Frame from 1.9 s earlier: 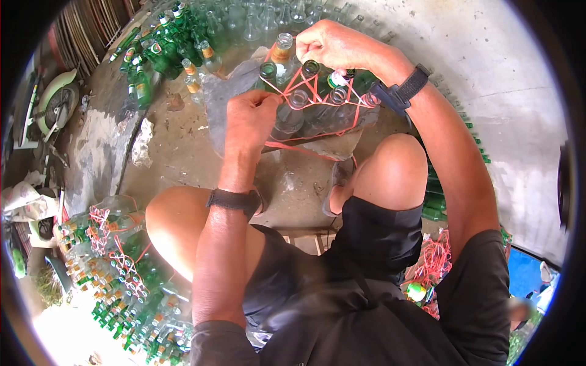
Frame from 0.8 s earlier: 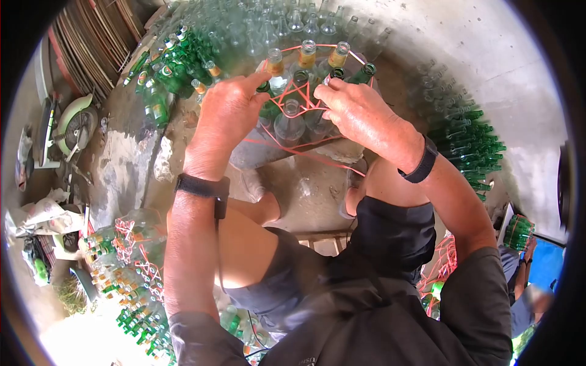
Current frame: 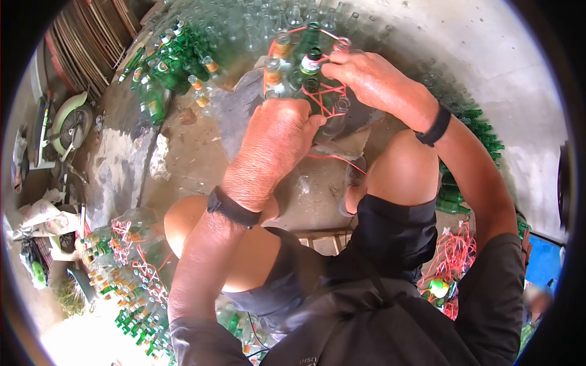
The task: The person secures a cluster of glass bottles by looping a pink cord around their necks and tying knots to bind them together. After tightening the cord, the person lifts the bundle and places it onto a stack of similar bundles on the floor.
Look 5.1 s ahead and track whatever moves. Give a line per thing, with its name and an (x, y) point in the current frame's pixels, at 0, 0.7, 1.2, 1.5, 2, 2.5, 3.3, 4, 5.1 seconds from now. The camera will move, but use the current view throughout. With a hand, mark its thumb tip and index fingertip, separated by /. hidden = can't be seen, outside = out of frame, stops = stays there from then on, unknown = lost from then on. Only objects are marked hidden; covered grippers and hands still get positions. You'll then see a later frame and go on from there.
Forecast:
pink cord: (323, 101) (325, 101) (320, 105) (319, 107) (316, 110) (290, 120) (290, 119) (294, 116) (303, 107)
left hand: (314, 121)/(303, 118) (312, 106)/(304, 105) (302, 116)/(292, 119) (295, 114)/(288, 119) (282, 126)/(280, 124) (279, 127)/(276, 127) (281, 119)/(276, 127) (286, 118)/(281, 128) (290, 118)/(287, 121)
right hand: (348, 77)/(332, 71) (347, 75)/(329, 71) (342, 74)/(336, 73) (344, 75)/(319, 70) (341, 73)/(323, 71) (316, 103)/(306, 102) (299, 114)/(299, 120) (310, 102)/(307, 100) (319, 82)/(326, 74)

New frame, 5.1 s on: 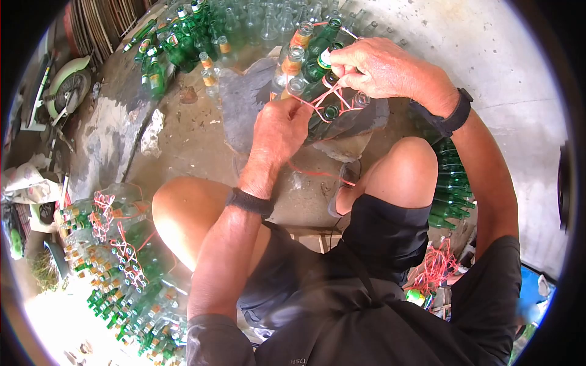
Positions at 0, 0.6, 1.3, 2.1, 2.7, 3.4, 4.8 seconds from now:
pink cord: (322, 99) (324, 94) (325, 93) (320, 95) (324, 94) (323, 91) (333, 85)
left hand: (307, 107)/(301, 110) (307, 107)/(303, 113) (305, 106)/(303, 111) (292, 109)/(288, 116) (294, 93)/(289, 93) (296, 81)/(296, 75) (313, 78)/(311, 76)
right hand: (343, 77)/(351, 71) (338, 66)/(346, 64) (333, 62)/(340, 68) (331, 65)/(330, 69) (354, 108)/(357, 97) (356, 113)/(353, 96) (361, 111)/(359, 73)

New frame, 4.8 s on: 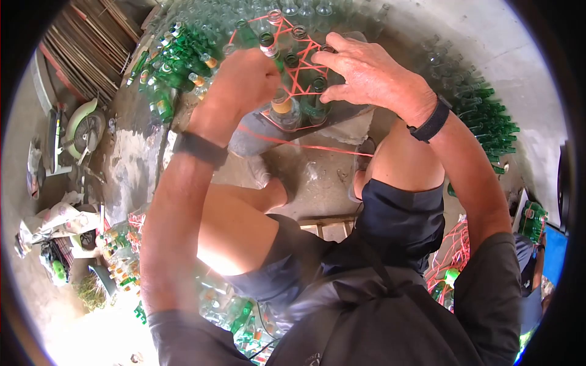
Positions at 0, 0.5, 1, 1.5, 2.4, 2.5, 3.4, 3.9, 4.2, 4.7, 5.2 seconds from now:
pink cord: (297, 77) (294, 80) (296, 79) (308, 69) (293, 98) (293, 98) (291, 95) (297, 91) (301, 83) (306, 78) (305, 72)
left hand: (273, 77)/(273, 75) (263, 88)/(265, 86) (265, 90)/(267, 91) (303, 91)/(304, 93) (294, 107)/(296, 108) (294, 105)/(296, 107) (294, 99)/(299, 113) (296, 100)/(301, 119) (296, 102)/(305, 114) (306, 96)/(311, 107) (305, 95)/(309, 102)
right hand: (333, 94)/(319, 56) (319, 98)/(328, 74) (322, 91)/(319, 74) (342, 67)/(332, 53) (322, 72)/(307, 66) (312, 84)/(302, 82) (311, 88)/(309, 88) (311, 76)/(305, 72) (316, 60)/(317, 52) (304, 58)/(315, 47) (302, 47)/(299, 42)

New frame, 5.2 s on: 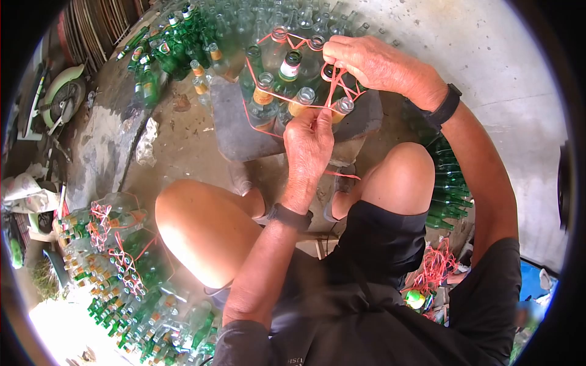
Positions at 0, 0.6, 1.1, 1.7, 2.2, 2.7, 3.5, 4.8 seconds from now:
pink cord: (333, 90) (333, 88) (331, 92) (323, 96) (319, 102) (316, 101) (326, 102) (312, 103)
left hand: (326, 111)/(326, 119) (327, 111)/(327, 121) (329, 112)/(327, 125) (312, 118)/(317, 127) (308, 117)/(310, 122) (300, 117)/(300, 124) (316, 88)/(311, 90) (286, 94)/(282, 94)
right hand: (340, 65)/(339, 60) (333, 57)/(336, 53) (329, 59)/(332, 59) (333, 60)/(332, 64) (339, 111)/(342, 88) (336, 110)/(339, 72) (337, 107)/(341, 103) (339, 105)/(338, 98)

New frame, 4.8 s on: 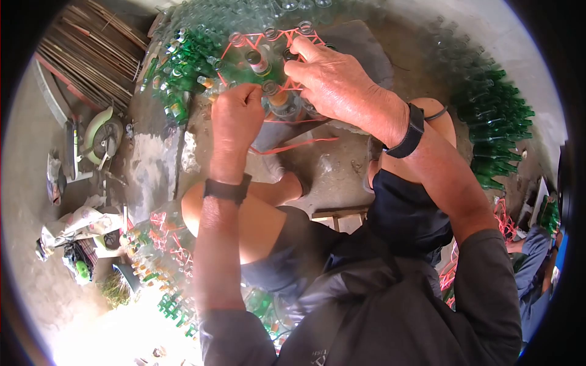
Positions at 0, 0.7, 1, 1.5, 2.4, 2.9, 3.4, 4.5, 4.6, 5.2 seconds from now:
pink cord: (287, 87) (263, 94) (265, 94) (255, 94) (262, 87) (263, 80) (263, 74) (265, 85) (266, 86) (260, 94)
left hand: (258, 89)/(258, 89) (255, 103)/(256, 102) (258, 100)/(260, 100) (261, 93)/(267, 100) (262, 89)/(271, 102) (264, 90)/(269, 96) (260, 93)/(269, 95) (261, 104)/(266, 104) (260, 107)/(267, 107) (256, 112)/(262, 111)
right hand: (307, 81)/(300, 75) (309, 84)/(302, 76) (301, 77)/(294, 69) (261, 93)/(261, 93) (275, 77)/(269, 71) (258, 64)/(267, 53) (250, 44)/(259, 38) (252, 43)/(251, 48) (262, 42)/(262, 44) (262, 84)/(251, 54)

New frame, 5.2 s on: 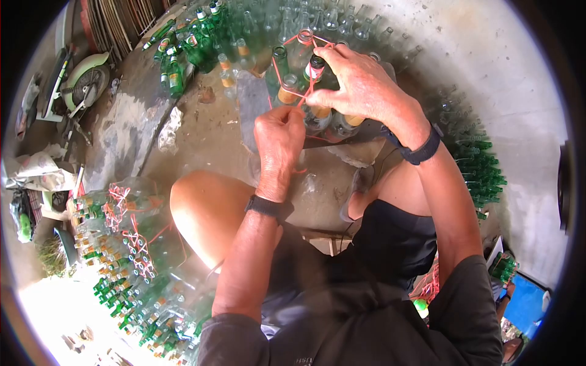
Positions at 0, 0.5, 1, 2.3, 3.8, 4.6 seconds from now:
bundle of glass bottles: (322, 86) (325, 89) (327, 87) (329, 81) (336, 81) (329, 77)
pink cord: (305, 97) (305, 94) (308, 89) (309, 88) (322, 103) (316, 101)
left hand: (296, 112)/(297, 114) (293, 107)/(294, 109) (287, 100)/(287, 102) (287, 81)/(280, 82) (321, 104)/(314, 110) (314, 106)/(306, 117)
right hand: (321, 89)/(320, 56) (324, 99)/(321, 56) (325, 97)/(326, 60) (342, 97)/(334, 91) (347, 99)/(335, 98) (333, 98)/(335, 96)

